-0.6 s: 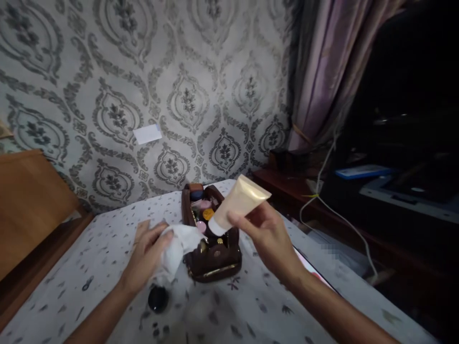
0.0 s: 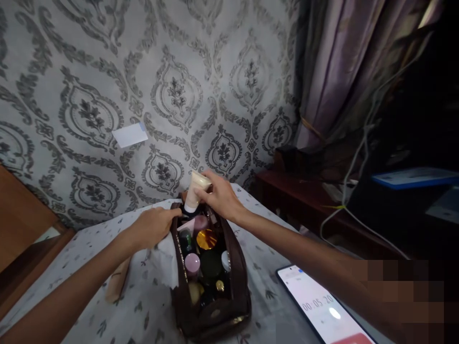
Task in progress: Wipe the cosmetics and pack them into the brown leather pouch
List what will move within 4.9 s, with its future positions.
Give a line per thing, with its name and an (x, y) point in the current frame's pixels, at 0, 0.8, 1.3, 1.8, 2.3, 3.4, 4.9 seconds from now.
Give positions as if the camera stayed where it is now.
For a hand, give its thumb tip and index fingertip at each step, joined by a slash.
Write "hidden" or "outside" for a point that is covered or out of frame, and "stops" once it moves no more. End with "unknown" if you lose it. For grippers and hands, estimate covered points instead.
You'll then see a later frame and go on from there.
cream-yellow tube with white cap: (196, 191) (189, 192) (186, 198) (187, 201) (187, 199) (190, 199) (231, 195)
white wipe: (164, 248) (158, 253) (159, 254) (159, 255) (152, 253) hidden (154, 229)
left hand: (169, 218)/(183, 216) (171, 220)/(184, 226) (169, 221)/(178, 228) (169, 220)/(174, 223) (163, 219)/(176, 235) unknown
right hand: (196, 190)/(196, 184) (192, 190)/(190, 184) (186, 197)/(185, 192) (188, 199)/(185, 193) (189, 197)/(188, 192) (198, 195)/(209, 200) (238, 190)/(258, 204)

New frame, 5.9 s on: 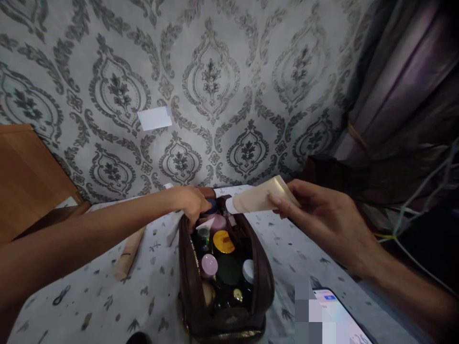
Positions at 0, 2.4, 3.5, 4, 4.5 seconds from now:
left hand: (187, 226)/(200, 215) (196, 208)/(201, 211) (198, 213)/(200, 216) (196, 223)/(197, 224) (189, 219)/(188, 227)
right hand: (268, 197)/(282, 210) (264, 202)/(276, 214) (270, 204)/(282, 215) (269, 204)/(283, 220) unknown

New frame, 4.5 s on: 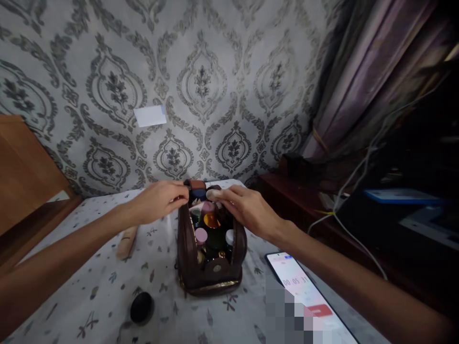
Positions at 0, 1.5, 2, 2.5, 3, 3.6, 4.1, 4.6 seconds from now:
white wipe: hidden outside outside outside outside outside outside (171, 307)
round black compact: (141, 308) (141, 308) (141, 308) (139, 304) (133, 330) outside outside outside
left hand: (187, 199)/(186, 206) (125, 289)/(122, 300) (115, 303)/(113, 316) (134, 315)/(142, 296) (130, 343)/(137, 319) (138, 339)/(147, 325) outside/(163, 330) (165, 257)/(189, 248)

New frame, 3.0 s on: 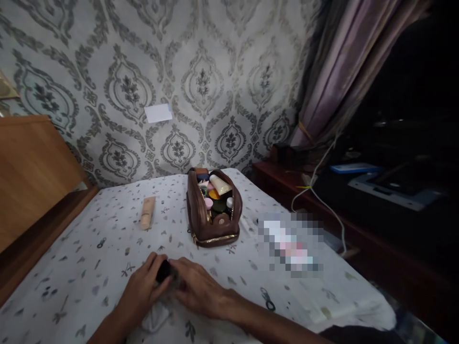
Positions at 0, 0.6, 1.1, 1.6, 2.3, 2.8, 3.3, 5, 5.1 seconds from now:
white wipe: (156, 314) (171, 269) (184, 276) (199, 229) hidden hidden hidden (144, 246) (143, 249)
round black compact: (164, 271) (177, 278) (190, 275) (211, 262) (220, 205) (214, 213) (219, 213) (214, 210) (214, 210)
left hand: (167, 271)/(169, 259) (177, 257)/(180, 252) (183, 282)/(190, 258) (191, 206)/(206, 202) (194, 204)/(204, 200) (193, 201)/(204, 202) (196, 198)/(209, 192) (150, 217)/(148, 211) unknown
right hand: (176, 292)/(164, 268) (177, 297)/(176, 275) (199, 285)/(182, 262) (228, 274)/(205, 238) (223, 203)/(218, 196) (217, 213)/(211, 204) (218, 214)/(209, 201) (173, 252)/(171, 241) (174, 249)/(171, 240)

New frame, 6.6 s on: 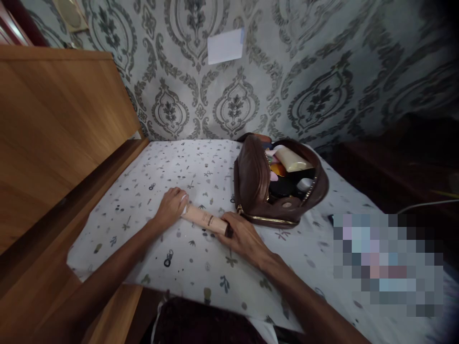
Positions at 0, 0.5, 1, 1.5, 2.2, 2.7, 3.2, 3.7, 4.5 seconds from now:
white wipe: (185, 206) (219, 222) (190, 212) (188, 212) (217, 224) (180, 192) (193, 181) (219, 200) (247, 177)
slim peach cosmetic tube: (204, 220) (192, 215) (206, 219) (204, 220) (191, 214) (201, 216) (210, 203) (221, 188) (304, 154)
left hand: (189, 197)/(188, 203) (224, 222)/(218, 219) (201, 225)/(194, 208) (197, 217)/(197, 204) (223, 237)/(220, 221) (177, 178)/(181, 186) (185, 170)/(196, 172) (222, 188)/(218, 184) (253, 172)/(244, 176)
right hand: (219, 233)/(221, 228) (219, 231)/(220, 226) (214, 226)/(221, 226) (215, 221)/(223, 237) (214, 228)/(219, 231) (216, 220)/(219, 229) (217, 221)/(222, 225) (236, 220)/(234, 222) (313, 153)/(302, 170)

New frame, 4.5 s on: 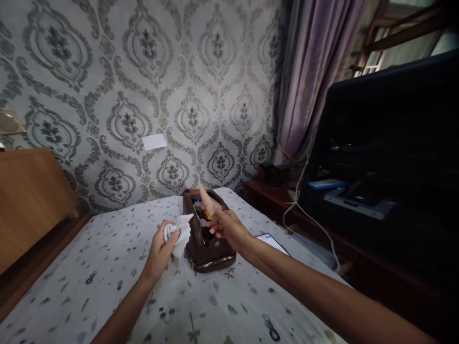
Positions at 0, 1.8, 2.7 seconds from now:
white wipe: (179, 232) (174, 218) (160, 237)
slim peach cosmetic tube: (209, 205) (210, 215) (211, 212)
left hand: (180, 228)/(178, 231) (176, 204)/(174, 209) (159, 227)/(160, 220)
right hand: (212, 204)/(210, 216) (206, 204)/(205, 206) (237, 203)/(231, 201)

